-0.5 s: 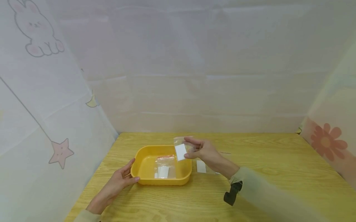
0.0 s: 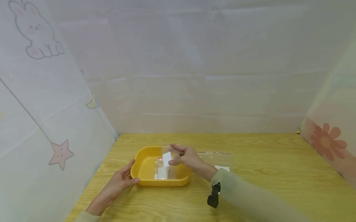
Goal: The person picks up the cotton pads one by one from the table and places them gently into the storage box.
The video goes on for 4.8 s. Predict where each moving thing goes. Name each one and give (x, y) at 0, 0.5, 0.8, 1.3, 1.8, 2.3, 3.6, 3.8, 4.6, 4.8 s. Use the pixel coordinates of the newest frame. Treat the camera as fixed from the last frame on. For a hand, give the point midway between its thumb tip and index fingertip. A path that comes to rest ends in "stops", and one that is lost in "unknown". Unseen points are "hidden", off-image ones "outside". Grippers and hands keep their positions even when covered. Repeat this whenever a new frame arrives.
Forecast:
cotton pad in clear zip bag: (170, 157) (165, 168) stops
right hand: (173, 154) (170, 163) (173, 164) (204, 156) (227, 170) (232, 171) (232, 171) (232, 171) (233, 169) (233, 168)

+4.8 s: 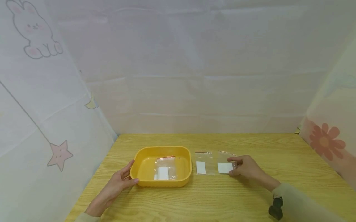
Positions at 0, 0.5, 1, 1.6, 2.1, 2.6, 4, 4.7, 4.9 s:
cotton pad in clear zip bag: (226, 163) (226, 159) (215, 154) (196, 151) (176, 157) (166, 162) (166, 170) stops
right hand: (233, 168) (230, 163) (218, 157) (198, 154) (178, 157) (168, 161) (196, 160) (212, 170) (214, 170)

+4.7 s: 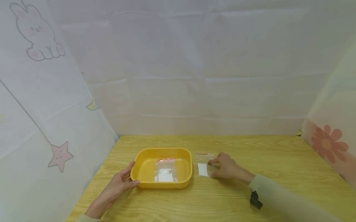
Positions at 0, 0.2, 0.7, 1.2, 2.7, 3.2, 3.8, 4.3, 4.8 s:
cotton pad in clear zip bag: (205, 166) (206, 166) (206, 165) (207, 165) (205, 165) (203, 168) (202, 158) (184, 152) (170, 156)
right hand: (213, 172) (214, 172) (212, 171) (210, 170) (209, 169) (207, 170) (205, 157) (186, 152) (172, 155)

